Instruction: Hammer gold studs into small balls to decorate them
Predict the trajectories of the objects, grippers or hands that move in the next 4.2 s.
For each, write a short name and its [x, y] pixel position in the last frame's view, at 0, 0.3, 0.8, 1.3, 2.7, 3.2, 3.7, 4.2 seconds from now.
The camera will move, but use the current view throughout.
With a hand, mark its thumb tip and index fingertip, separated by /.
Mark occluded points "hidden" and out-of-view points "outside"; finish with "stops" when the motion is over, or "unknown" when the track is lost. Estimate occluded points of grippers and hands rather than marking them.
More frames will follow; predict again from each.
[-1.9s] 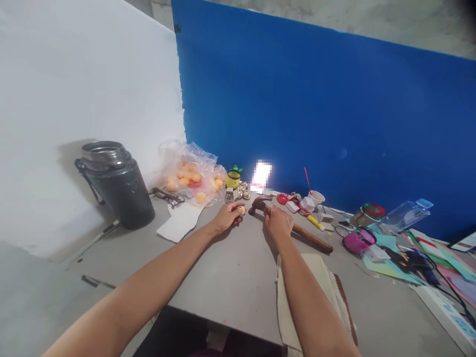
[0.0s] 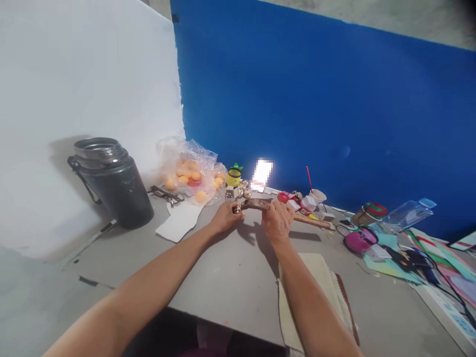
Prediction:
claw hammer with wooden handle: [286, 213] [284, 213] [286, 211] [288, 211] [305, 229] stops
small orange ball with gold studs: [237, 208] [235, 208] [237, 208] [236, 206] [244, 208] [249, 207] stops
left hand: [242, 216]/[240, 217] [242, 216]/[240, 216] [242, 217]/[240, 217] [242, 216]/[243, 212] [244, 204]/[245, 200] [248, 204]/[249, 202] stops
right hand: [266, 207]/[264, 209] [265, 206]/[264, 210] [267, 205]/[264, 207] [270, 204]/[268, 207] [260, 212]/[262, 200] [248, 214]/[246, 199] [246, 214]/[243, 202] [246, 212]/[243, 203]

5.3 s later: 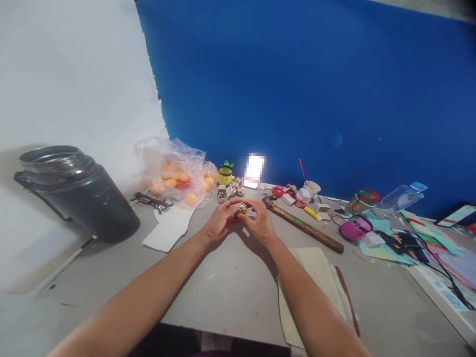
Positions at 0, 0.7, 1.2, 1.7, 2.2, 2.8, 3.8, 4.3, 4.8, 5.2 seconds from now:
left hand: [242, 204]/[244, 202] [244, 208]/[247, 205] [242, 209]/[242, 201] [241, 215]/[239, 201] [239, 223]/[239, 201] [249, 205]/[255, 199] [225, 196]/[222, 196] [224, 191]/[225, 193] [225, 190]/[225, 193] [241, 206]/[238, 207]
right hand: [240, 214]/[237, 203] [239, 214]/[240, 204] [240, 215]/[243, 200] [249, 211]/[246, 199] [254, 210]/[249, 206] [265, 202]/[261, 200] [262, 203]/[257, 201] [261, 203]/[257, 201] [261, 203]/[257, 202] [250, 206]/[249, 204]

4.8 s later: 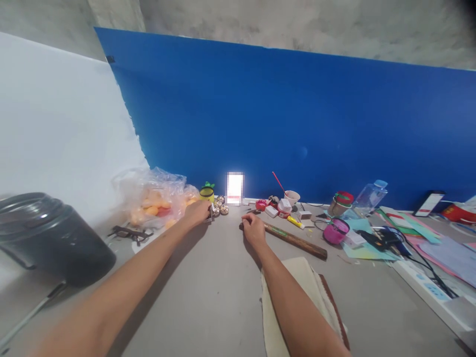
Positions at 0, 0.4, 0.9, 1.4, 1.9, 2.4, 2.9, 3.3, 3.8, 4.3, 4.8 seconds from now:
small orange ball with gold studs: hidden hidden [218, 235] [219, 226] [221, 228] [225, 229] [221, 232] stops
tiny gold stud: hidden hidden [228, 228] [236, 221] [236, 224] [234, 225] [230, 229] [228, 231] hidden hidden hidden
left hand: [207, 212]/[208, 214] [221, 226]/[219, 228] [223, 224]/[223, 228] [218, 223]/[222, 220] [219, 224]/[225, 222] [225, 231]/[227, 224] [229, 239]/[226, 228] [226, 241]/[228, 229] [227, 241]/[228, 233] stops
right hand: [245, 220]/[241, 219] [230, 225]/[230, 223] [228, 229]/[230, 230] [236, 221]/[239, 221] [236, 223]/[239, 222] [235, 224]/[237, 223] [231, 229]/[235, 228] [229, 232]/[232, 231] [223, 236]/[227, 236] [223, 237]/[227, 239] [223, 239]/[226, 240]

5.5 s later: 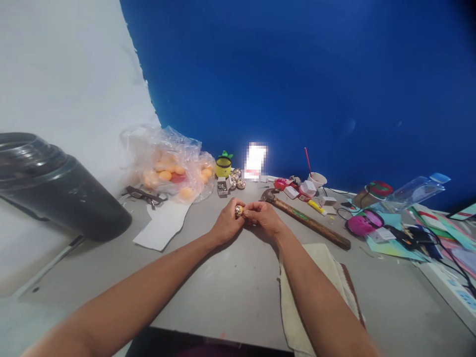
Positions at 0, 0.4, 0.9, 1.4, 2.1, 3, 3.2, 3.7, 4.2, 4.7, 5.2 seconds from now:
claw hammer with wooden handle: [307, 221] [307, 221] [307, 221] [307, 221] [307, 221] [307, 221] [305, 220] [299, 214] [289, 203] [285, 206] [283, 206]
small orange ball with gold studs: [239, 210] [239, 212] [238, 210] [236, 206] [235, 207] [236, 211] [232, 206] [234, 201] [232, 201] stops
left hand: [249, 213]/[244, 210] [248, 214]/[243, 211] [245, 213]/[241, 209] [240, 209]/[239, 202] [241, 211]/[239, 204] [242, 208]/[241, 206] [235, 200]/[237, 202] [242, 208]/[239, 196] [240, 209]/[236, 198] stops
right hand: [242, 213]/[244, 214] [241, 213]/[245, 215] [238, 213]/[243, 215] [237, 209]/[241, 211] [241, 205]/[243, 209] [265, 195]/[265, 195] [272, 202]/[276, 196] [268, 198]/[270, 195] [258, 196]/[255, 191] [256, 196]/[253, 194] [259, 197]/[256, 192]

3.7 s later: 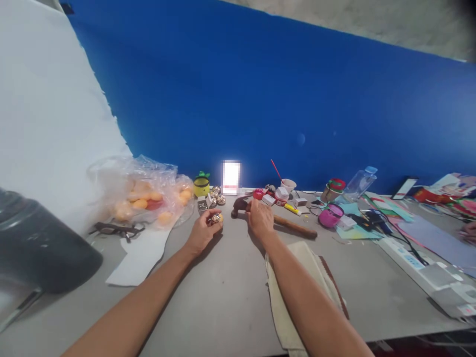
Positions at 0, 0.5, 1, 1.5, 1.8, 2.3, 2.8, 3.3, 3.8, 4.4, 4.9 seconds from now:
claw hammer with wooden handle: [276, 219] [263, 211] [259, 214] [259, 214] [261, 213] [263, 212] [273, 227] stops
small orange ball with gold studs: [216, 218] [214, 218] [212, 222] [211, 219] [212, 218] [214, 216] hidden hidden hidden hidden [211, 235]
left hand: [224, 223]/[220, 213] [222, 225]/[217, 216] [221, 226]/[216, 219] [222, 224]/[218, 217] [221, 225]/[219, 215] [221, 222]/[217, 212] [209, 213]/[207, 217] [201, 206]/[202, 209] [204, 203]/[204, 205] [202, 202]/[203, 206] [225, 224]/[219, 226]
right hand: [249, 210]/[250, 207] [238, 209]/[235, 205] [236, 210]/[233, 208] [239, 210]/[236, 206] [239, 209]/[235, 207] [241, 208]/[239, 205] [244, 217]/[243, 211] [241, 217]/[241, 211] [241, 217]/[240, 211] [241, 217]/[240, 211] [227, 220]/[224, 216]

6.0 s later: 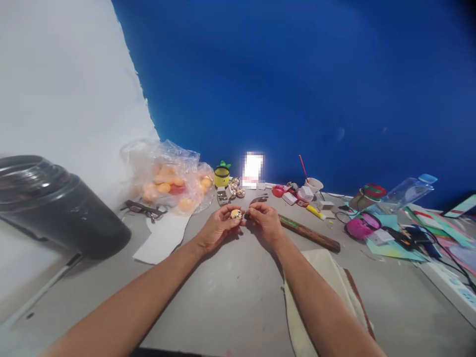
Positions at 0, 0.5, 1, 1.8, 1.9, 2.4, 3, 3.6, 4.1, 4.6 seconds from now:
small orange ball with gold studs: [236, 214] [237, 216] [232, 220] [233, 222] [233, 223] [234, 224] [231, 222] [231, 222] [233, 222] [227, 218]
tiny gold stud: [246, 212] [246, 213] [240, 220] hidden hidden hidden hidden hidden hidden hidden
left hand: [242, 220]/[239, 209] [242, 223]/[239, 207] [241, 223]/[236, 216] [242, 229]/[240, 221] [242, 229]/[240, 222] [244, 229]/[238, 224] [239, 225]/[234, 222] [237, 226]/[234, 223] [241, 229]/[240, 220] [232, 221]/[234, 215]
right hand: [248, 209]/[250, 208] [247, 211]/[249, 211] [239, 220]/[242, 219] [236, 226]/[239, 227] [236, 225]/[240, 228] [235, 226]/[239, 229] [232, 224]/[237, 227] [235, 222]/[236, 226] [235, 219]/[240, 221] [263, 212]/[266, 205]

